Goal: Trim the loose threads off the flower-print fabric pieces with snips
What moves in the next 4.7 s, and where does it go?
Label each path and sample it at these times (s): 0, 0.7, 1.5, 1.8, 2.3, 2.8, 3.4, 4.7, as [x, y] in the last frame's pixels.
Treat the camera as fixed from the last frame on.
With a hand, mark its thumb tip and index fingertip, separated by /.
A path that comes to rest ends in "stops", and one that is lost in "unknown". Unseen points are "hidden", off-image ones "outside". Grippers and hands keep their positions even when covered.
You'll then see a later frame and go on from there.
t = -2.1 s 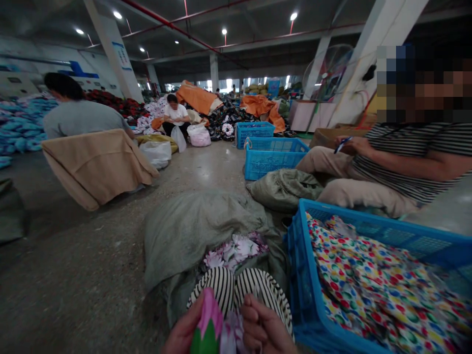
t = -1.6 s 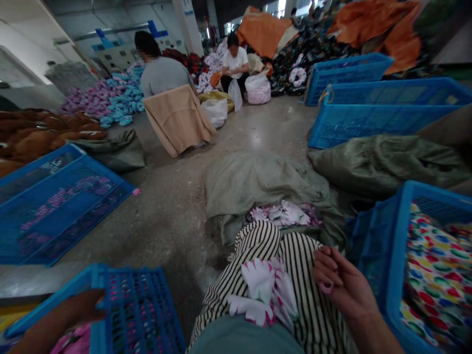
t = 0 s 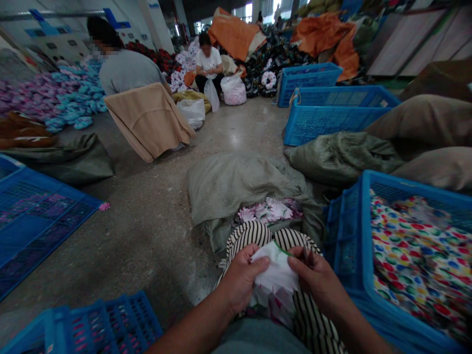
pink flower-print fabric piece: [274, 272] [272, 277] [282, 274] [285, 280] [278, 290] [280, 279] [277, 280] [278, 275]
small dark thread snips: [306, 257] hidden hidden hidden [300, 290] [326, 283] hidden [311, 277]
left hand: [271, 259]/[265, 259] [272, 257]/[264, 258] [275, 279]/[282, 277] [278, 283]/[280, 282] [277, 284]/[283, 285] [268, 281]/[277, 281] [263, 284]/[272, 290] [266, 275]/[274, 281]
right hand: [290, 255]/[289, 258] [307, 256]/[301, 265] [297, 276]/[287, 277] [317, 271]/[303, 261] [294, 289]/[284, 288] [308, 280]/[312, 295] [315, 259]/[310, 269] [308, 267]/[294, 272]

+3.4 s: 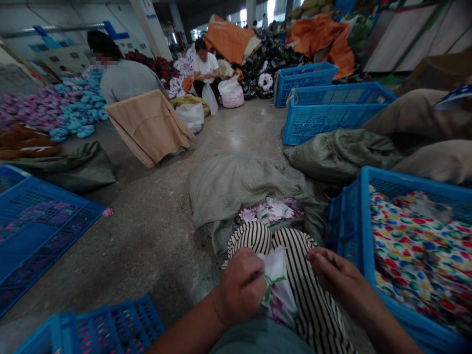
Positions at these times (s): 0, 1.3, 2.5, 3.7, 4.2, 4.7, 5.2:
pink flower-print fabric piece: [274, 275] [274, 271] [279, 271] [283, 273] [268, 253] [281, 264] [285, 266]
small dark thread snips: hidden [308, 273] hidden hidden [301, 251] hidden hidden
left hand: [261, 280]/[270, 286] [264, 272]/[271, 277] [267, 276]/[276, 284] [275, 286]/[282, 288] [260, 235]/[251, 235] [275, 251]/[263, 239] [284, 257]/[281, 263]
right hand: [313, 255]/[309, 265] [305, 262]/[292, 269] [293, 269]/[279, 267] [295, 267]/[284, 279] [296, 251]/[286, 245] [288, 251]/[286, 256] [288, 248]/[288, 253]

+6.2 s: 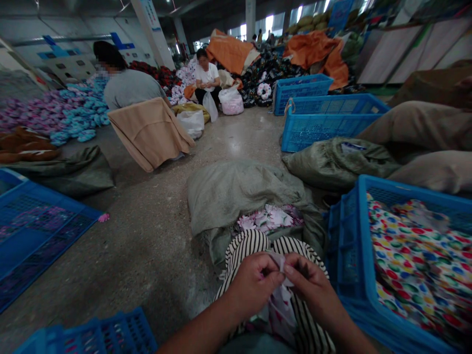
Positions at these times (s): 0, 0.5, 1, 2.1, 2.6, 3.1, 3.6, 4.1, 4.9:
pink flower-print fabric piece: [278, 277] [271, 270] [278, 273] [277, 268] [257, 279] outside outside outside hidden
pink flower-print fabric piece: hidden hidden hidden [256, 310] [256, 310] [256, 310] [266, 298] [261, 285] [264, 278]
small dark thread snips: hidden [296, 267] [297, 261] [306, 269] hidden hidden hidden [295, 265] [295, 274]
left hand: [285, 276]/[277, 283] [279, 263]/[271, 272] [277, 257]/[277, 266] [268, 248]/[269, 255] [242, 245]/[261, 258] unknown
right hand: [286, 265]/[289, 275] [281, 266]/[282, 276] [289, 262]/[285, 266] [292, 265]/[291, 273] [265, 258]/[269, 269] [295, 241]/[297, 254] [302, 247]/[302, 261] [276, 261]/[279, 271] [280, 270]/[281, 281]

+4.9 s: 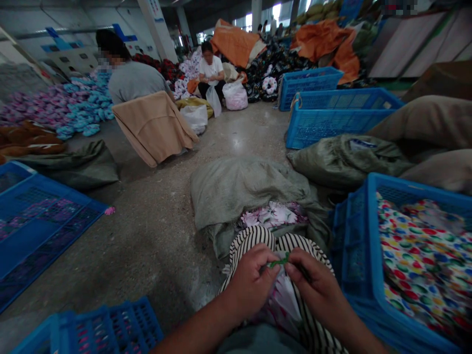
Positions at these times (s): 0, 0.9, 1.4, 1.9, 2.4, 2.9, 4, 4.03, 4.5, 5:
pink flower-print fabric piece: [279, 275] [288, 273] [291, 271] [294, 268] [287, 274] [299, 287] [293, 259] [293, 258] [293, 258] [281, 251]
small dark thread snips: [303, 271] hidden hidden [315, 260] [308, 261] hidden hidden hidden hidden hidden
left hand: [280, 266]/[283, 273] [275, 262]/[276, 268] [273, 245]/[286, 243] [276, 256]/[273, 234] [283, 255]/[276, 254] [289, 266]/[289, 272] [272, 240]/[267, 241] [272, 240]/[268, 242] [272, 241]/[268, 242] [264, 230]/[262, 237]
right hand: [287, 267]/[289, 277] [306, 261]/[293, 261] [300, 275]/[299, 248] [299, 259]/[298, 262] [291, 261]/[292, 268] [297, 263]/[285, 269] [298, 256]/[286, 259] [297, 256]/[286, 258] [295, 255]/[286, 258] [298, 247]/[292, 253]

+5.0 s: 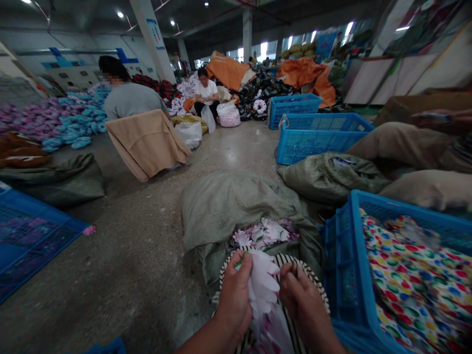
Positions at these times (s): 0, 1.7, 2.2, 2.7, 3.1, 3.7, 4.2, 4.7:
pink flower-print fabric piece: hidden hidden hidden [275, 323] [290, 353] [301, 320] [311, 304] [311, 298]
small dark thread snips: hidden hidden hidden hidden hidden [324, 300] [350, 299] [349, 290]
right hand: [286, 270]/[282, 277] [259, 256]/[277, 267] [287, 246]/[292, 265] [319, 261]/[324, 269] [331, 285]/[336, 296] [307, 305]/[301, 299] [326, 293]/[323, 297] [324, 280]/[321, 282]

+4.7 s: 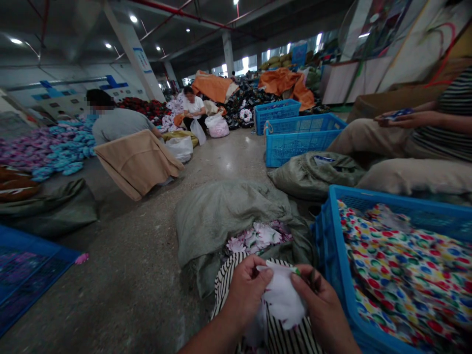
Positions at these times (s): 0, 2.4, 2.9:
left hand: [274, 272]/[268, 274] [320, 179]/[336, 186] [450, 95]/[462, 107]

